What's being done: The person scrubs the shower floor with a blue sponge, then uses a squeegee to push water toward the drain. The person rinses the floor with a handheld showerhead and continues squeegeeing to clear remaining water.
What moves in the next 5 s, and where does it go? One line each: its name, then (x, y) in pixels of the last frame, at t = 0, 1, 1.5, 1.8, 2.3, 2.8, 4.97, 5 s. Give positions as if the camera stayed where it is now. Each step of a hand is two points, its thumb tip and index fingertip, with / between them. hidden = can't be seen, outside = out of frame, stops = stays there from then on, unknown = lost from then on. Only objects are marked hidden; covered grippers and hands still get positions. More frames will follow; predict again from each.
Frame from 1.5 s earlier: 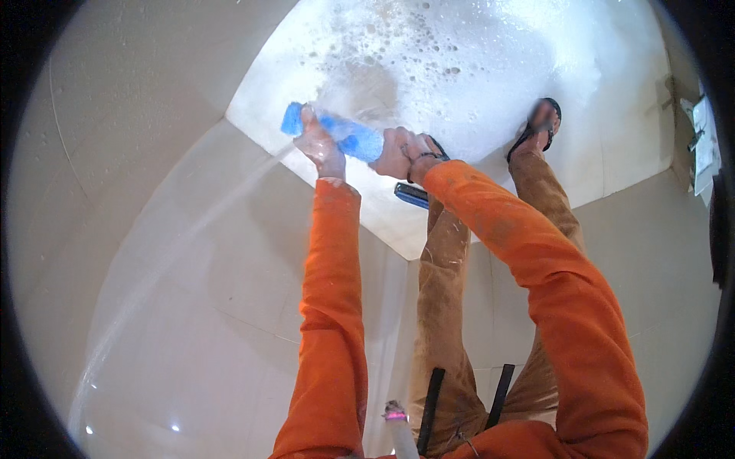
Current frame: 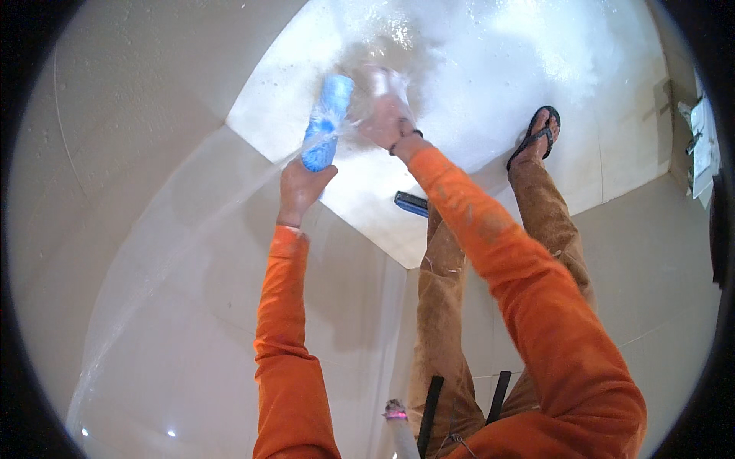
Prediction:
blue paint roller sleeve: (326, 124) (357, 145) (351, 156) (339, 150) (345, 170) (349, 160) (341, 149) (342, 151)
left hand: (334, 169)/(323, 166) (374, 174)/(369, 176) (366, 177)/(364, 182) (356, 173)/(349, 173) (362, 194)/(364, 193) (361, 197)/(364, 194) (364, 169)/(363, 173) (366, 170)/(363, 174)
right hand: (348, 107)/(362, 71) (342, 118)/(340, 118) (332, 117)/(340, 117) (319, 106)/(345, 107) (337, 110)/(339, 113) (361, 84)/(344, 94) (311, 106)/(327, 111) (311, 108)/(332, 112)

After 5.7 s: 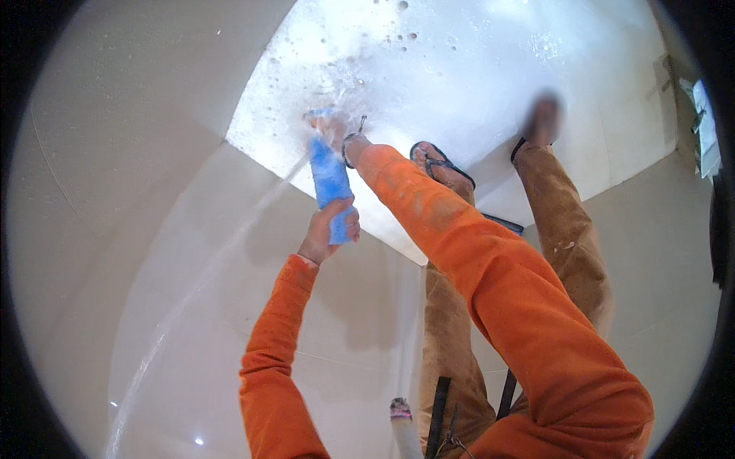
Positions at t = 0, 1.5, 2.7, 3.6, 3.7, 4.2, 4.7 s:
blue paint roller sleeve: (330, 177) (337, 155) (340, 161) (501, 103) (528, 79) (568, 64) (516, 83)
left hand: (350, 202)/(353, 203) (339, 180)/(359, 184) (285, 145)/(308, 136) (475, 139)/(466, 100) (488, 141)/(473, 107) (551, 120)/(576, 131) (529, 117)/(524, 127)
right hand: (303, 121)/(300, 124) (335, 82)/(308, 107) (375, 184)/(384, 152) (526, 102)/(515, 61) (553, 50)/(547, 5) (589, 75)/(524, 28) (495, 59)/(492, 66)

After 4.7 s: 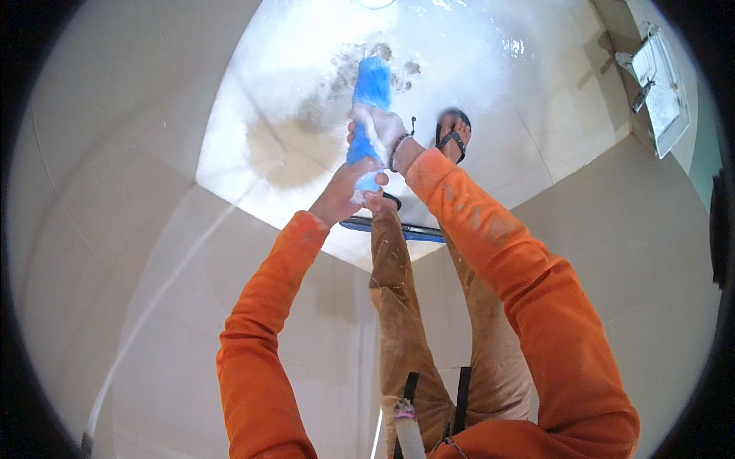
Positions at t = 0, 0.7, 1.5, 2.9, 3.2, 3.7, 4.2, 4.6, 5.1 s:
blue paint roller sleeve: (367, 126) (384, 140) (379, 119) (322, 138) (340, 171) (366, 138) (340, 194) (330, 162) (301, 208)
left hand: (373, 158)/(377, 164) (366, 187)/(385, 195) (393, 167)/(388, 171) (341, 148)/(349, 149) (337, 206)/(363, 196) (383, 161)/(370, 150) (361, 226)/(369, 216) (350, 198)/(343, 189) (323, 236)/(330, 226)
right hand: (350, 107)/(351, 114) (408, 76)/(346, 79) (360, 83)/(372, 90) (367, 189)/(364, 158) (336, 126)/(304, 120) (354, 106)/(369, 111) (309, 126)/(299, 119) (333, 92)/(332, 114) (274, 165)/(269, 166)

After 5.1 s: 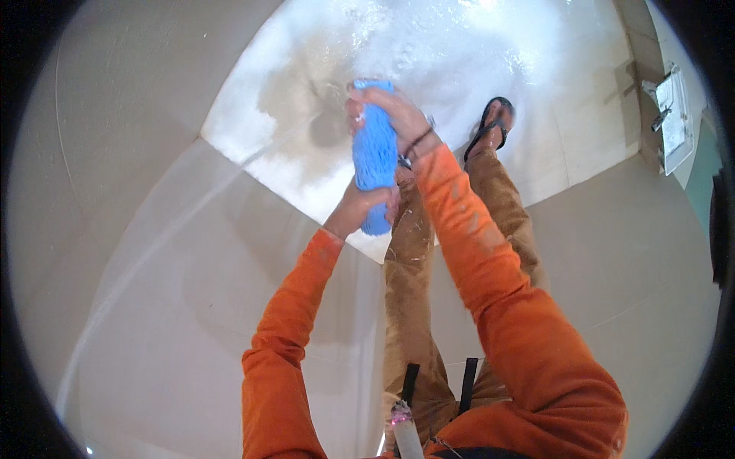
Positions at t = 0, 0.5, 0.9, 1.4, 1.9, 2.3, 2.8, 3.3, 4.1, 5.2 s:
blue paint roller sleeve: (374, 155) (333, 125) (297, 166) (275, 126) (256, 136) (252, 127) (263, 119) (251, 117) (294, 160) (243, 157)
left hand: (390, 194)/(397, 184) (364, 153)/(336, 144) (280, 170)/(311, 166) (261, 116)/(282, 111) (252, 116)/(262, 120) (240, 131)/(258, 118) (247, 137)/(261, 126) (247, 138)/(259, 127) (269, 127)/(283, 126) (215, 152)/(231, 138)
right hand: (360, 95)/(346, 99) (309, 88)/(332, 77) (279, 139)/(294, 108) (286, 136)/(298, 119) (277, 174)/(256, 147) (259, 153)/(267, 123) (260, 131)/(255, 132) (264, 157)/(269, 123) (316, 204)/(319, 155) (258, 179)/(259, 148)

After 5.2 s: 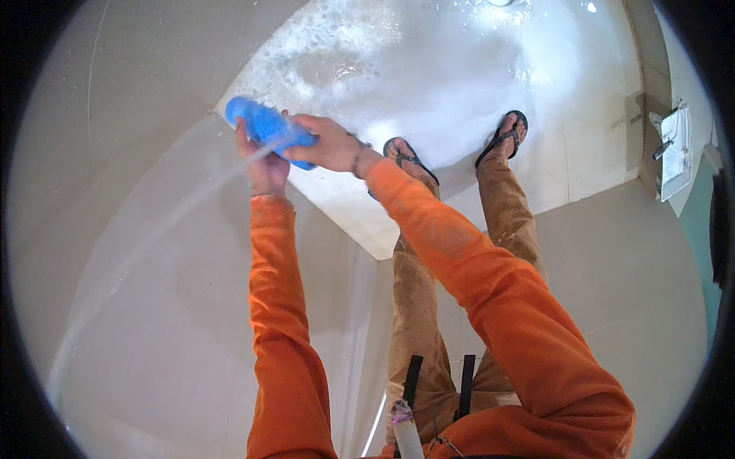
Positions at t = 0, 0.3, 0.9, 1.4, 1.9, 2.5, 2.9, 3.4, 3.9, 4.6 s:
blue paint roller sleeve: (271, 131) (368, 121) (468, 92) (459, 87) (488, 99) (469, 62) (514, 85) (489, 82) (495, 110) (469, 88)
left hand: (241, 122)/(259, 111) (306, 135)/(306, 120) (470, 139)/(479, 138) (472, 120)/(466, 126) (492, 139)/(484, 143) (471, 101)/(466, 102) (512, 136)/(504, 140) (487, 121)/(479, 123) (450, 112)/(465, 77) (479, 61)/(477, 68)
right hand: (286, 156)/(288, 124) (411, 94)/(401, 87) (526, 37)/(457, 21) (451, 34)/(446, 47) (520, 55)/(478, 48) (460, 34)/(459, 41) (557, 39)/(511, 21) (506, 24)/(500, 30) (530, 144)/(522, 119) (466, 137)/(462, 143)

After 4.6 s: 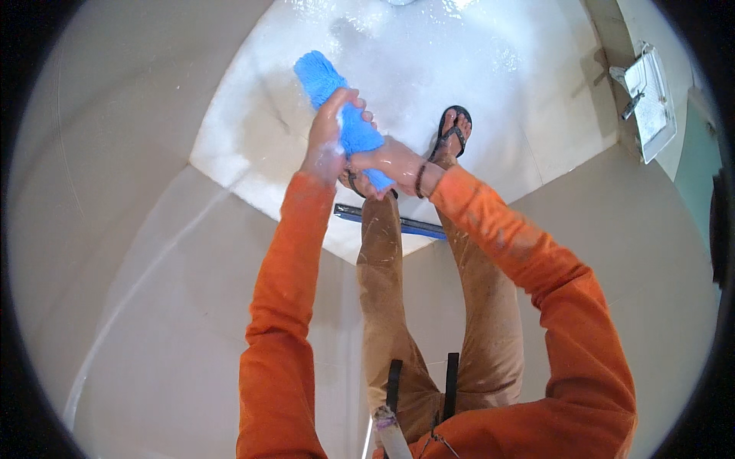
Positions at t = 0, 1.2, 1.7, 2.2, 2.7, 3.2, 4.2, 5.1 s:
blue paint roller sleeve: (347, 120) (355, 93) (345, 176) (373, 95) (474, 104) (511, 65) (481, 39) (458, 40)
metal paint roller frame: (641, 94) (641, 94) (641, 94) (641, 94) (641, 94) (641, 94) (639, 91) (607, 164)
left hand: (351, 90)/(355, 96) (352, 63)/(353, 69) (298, 97)/(329, 84) (366, 33)/(367, 41) (463, 36)/(476, 41) (539, 45)/(516, 42) (459, 6)/(478, 15) (437, 9)/(453, 17)
right hand: (351, 169)/(355, 172) (371, 142)/(383, 126) (373, 239)/(353, 239) (376, 143)/(388, 122) (479, 186)/(455, 185) (497, 117)/(506, 111) (636, 103)/(634, 110) (559, 177)/(546, 197)

